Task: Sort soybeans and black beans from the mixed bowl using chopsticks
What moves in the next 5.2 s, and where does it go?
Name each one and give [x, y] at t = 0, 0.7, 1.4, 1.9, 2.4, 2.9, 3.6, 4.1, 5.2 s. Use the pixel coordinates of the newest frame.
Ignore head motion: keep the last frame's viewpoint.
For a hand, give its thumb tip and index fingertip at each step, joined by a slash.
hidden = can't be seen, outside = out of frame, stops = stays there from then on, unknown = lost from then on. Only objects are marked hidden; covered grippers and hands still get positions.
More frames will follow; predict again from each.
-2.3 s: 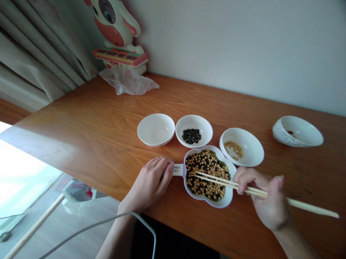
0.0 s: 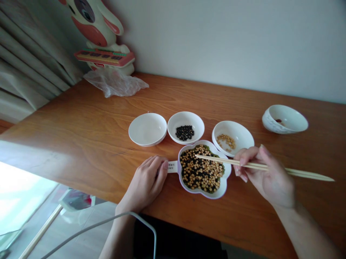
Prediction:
pair of light wooden chopsticks: [259, 167] [252, 184] [248, 185] [247, 184] [258, 183] [255, 184] [264, 182] [256, 183] [252, 183]
right hand: [261, 149]/[243, 166] [265, 172]/[230, 183] [260, 175]/[225, 183] [251, 172]/[225, 184] [282, 171]/[236, 183] [266, 171]/[232, 183] [293, 168]/[243, 182] [264, 169]/[233, 183] [262, 169]/[232, 182]

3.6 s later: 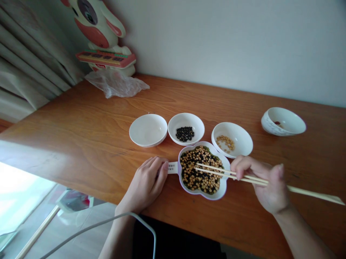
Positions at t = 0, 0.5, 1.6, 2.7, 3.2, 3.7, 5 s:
pair of light wooden chopsticks: [263, 183] [255, 184] [251, 185] [254, 183] [248, 182] stops
right hand: [292, 169]/[242, 183] [263, 170]/[233, 184] [261, 171]/[231, 183] [265, 168]/[234, 183] [250, 167]/[230, 182] [257, 169]/[230, 182] [253, 167]/[230, 183]

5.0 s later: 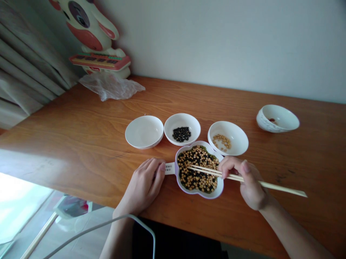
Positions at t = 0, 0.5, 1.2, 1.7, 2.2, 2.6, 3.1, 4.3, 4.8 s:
pair of light wooden chopsticks: [244, 179] [244, 180] [246, 181] [245, 179] [247, 179] [248, 181] stops
right hand: [248, 164]/[227, 181] [254, 167]/[227, 180] [255, 168]/[229, 182] [247, 165]/[227, 181] [253, 164]/[230, 182] [260, 169]/[230, 182] [253, 167]/[231, 183] [251, 175]/[230, 183] [249, 170]/[229, 183]

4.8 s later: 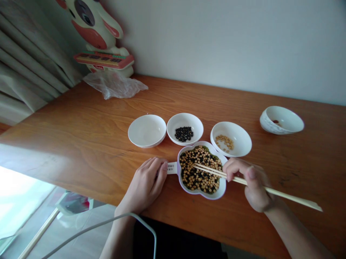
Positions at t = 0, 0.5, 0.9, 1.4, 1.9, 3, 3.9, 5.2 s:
pair of light wooden chopsticks: [252, 185] [273, 185] [294, 177] [279, 190] [267, 189] [265, 188] [264, 185] [290, 177]
right hand: [253, 172]/[232, 185] [310, 176]/[254, 184] outside/[280, 170] [306, 184]/[253, 179] [297, 193]/[239, 186] [283, 186]/[238, 184] [281, 177]/[238, 182] outside/[266, 170]

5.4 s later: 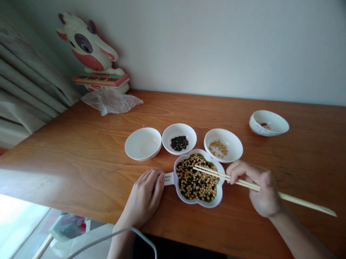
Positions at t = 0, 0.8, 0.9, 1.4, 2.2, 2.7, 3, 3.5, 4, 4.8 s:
pair of light wooden chopsticks: [258, 189] [245, 187] [245, 187] [239, 188] [236, 190] [239, 190] [239, 190] [237, 187] [249, 189] [258, 188]
right hand: [271, 176]/[235, 187] [255, 176]/[226, 188] [254, 176]/[226, 188] [250, 179]/[221, 189] [239, 180]/[217, 189] [253, 181]/[221, 188] [251, 180]/[220, 186] [242, 177]/[217, 183] [266, 180]/[227, 184] [274, 178]/[233, 180]

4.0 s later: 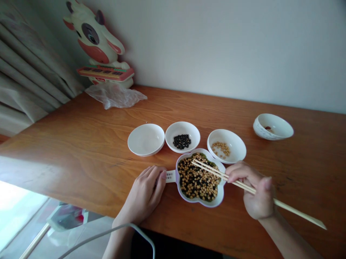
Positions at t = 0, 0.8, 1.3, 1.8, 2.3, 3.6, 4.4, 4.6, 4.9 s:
pair of light wooden chopsticks: [253, 191] [263, 191] [245, 194] [246, 193] [277, 191] [240, 197] [254, 204] [266, 196] [270, 196]
right hand: [272, 183]/[230, 185] [281, 181]/[237, 181] [252, 186]/[223, 187] [254, 184]/[224, 188] [301, 194]/[250, 176] [247, 192]/[219, 192] [266, 214]/[231, 193] [279, 205]/[243, 182] [282, 202]/[246, 176]

